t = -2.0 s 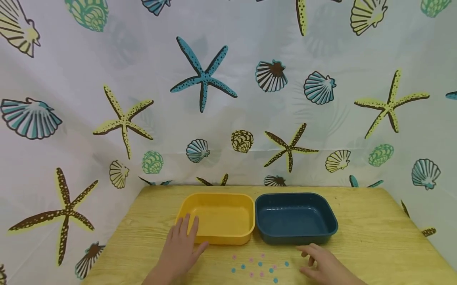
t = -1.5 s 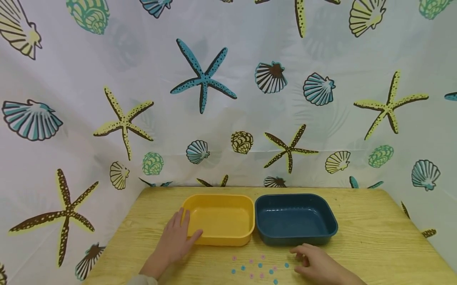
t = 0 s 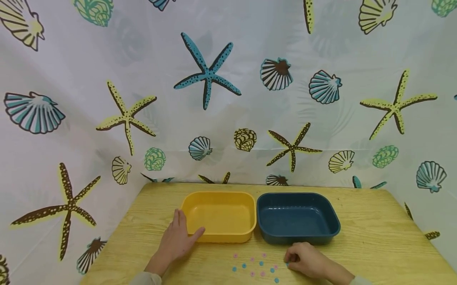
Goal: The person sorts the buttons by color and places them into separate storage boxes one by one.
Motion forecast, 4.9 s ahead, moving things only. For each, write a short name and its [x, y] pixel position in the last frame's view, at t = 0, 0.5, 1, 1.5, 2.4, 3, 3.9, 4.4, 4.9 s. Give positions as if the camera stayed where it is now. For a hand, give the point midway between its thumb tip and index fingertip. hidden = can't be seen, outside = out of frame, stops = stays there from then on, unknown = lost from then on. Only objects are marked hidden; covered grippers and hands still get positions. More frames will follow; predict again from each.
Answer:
small blue button: [288, 264] [283, 257] [277, 248] [272, 240] [256, 220] [251, 216] [249, 206] [247, 219] [247, 219]
right hand: [268, 252] [270, 253] [266, 243] [255, 230] [241, 213] [236, 207] [234, 199] [233, 198] [238, 203]

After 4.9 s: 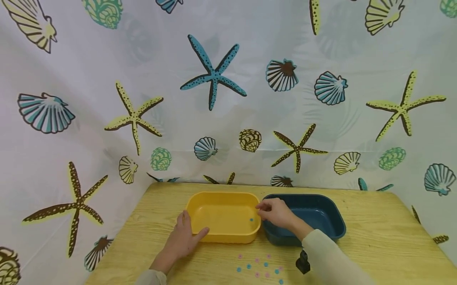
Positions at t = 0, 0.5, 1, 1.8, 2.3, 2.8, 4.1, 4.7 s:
small blue button: [281, 281] [281, 281] [281, 281] [281, 281] [281, 281] [281, 281] hidden [271, 234]
right hand: [242, 203] [252, 222] [261, 249] [263, 268] [263, 267] [263, 266] [262, 241] [254, 222]

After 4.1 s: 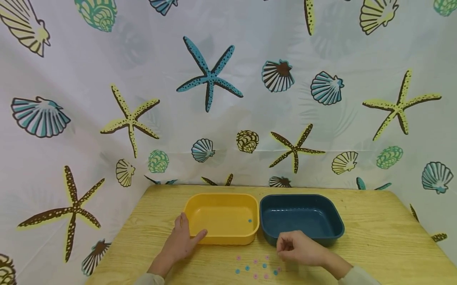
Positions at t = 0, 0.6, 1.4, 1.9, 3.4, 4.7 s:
small blue button: hidden [269, 235] [259, 225] [253, 221] [253, 208] [247, 212]
right hand: [260, 242] [253, 224] [244, 215] [238, 212] [237, 200] [243, 209]

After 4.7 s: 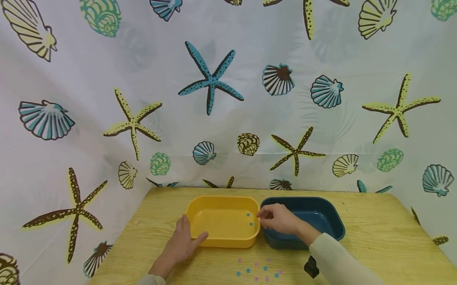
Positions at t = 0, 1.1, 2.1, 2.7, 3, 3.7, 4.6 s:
small blue button: [276, 276] [276, 276] [276, 276] [276, 275] [276, 275] [274, 264] [265, 238]
right hand: [243, 212] [259, 255] [257, 261] [258, 261] [259, 261] [257, 252] [250, 227]

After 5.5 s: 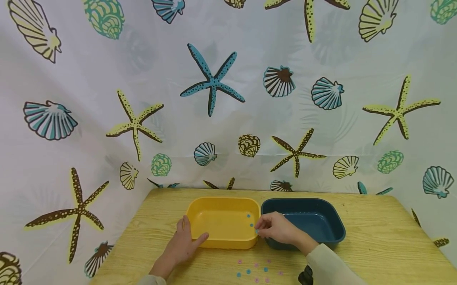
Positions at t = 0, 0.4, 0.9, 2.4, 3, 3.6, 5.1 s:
small blue button: [257, 231] [254, 226] [253, 222] [251, 213] [247, 224] stops
right hand: [242, 221] [239, 218] [239, 213] [236, 205] [235, 204] [242, 209] [254, 252]

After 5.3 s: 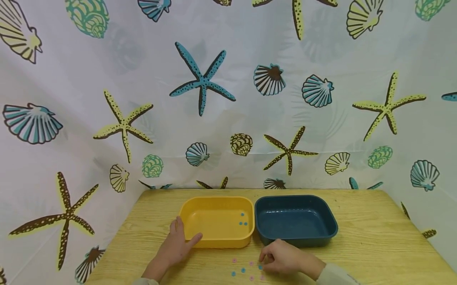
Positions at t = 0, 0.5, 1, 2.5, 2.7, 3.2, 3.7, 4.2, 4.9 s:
small blue button: [261, 267] [260, 267] [259, 267] [258, 261] [257, 257] [254, 243] [252, 235] [249, 225] [248, 220]
right hand: [247, 253] [243, 254] [243, 255] [243, 249] [242, 245] [239, 234] [237, 226] [234, 218] [234, 212]

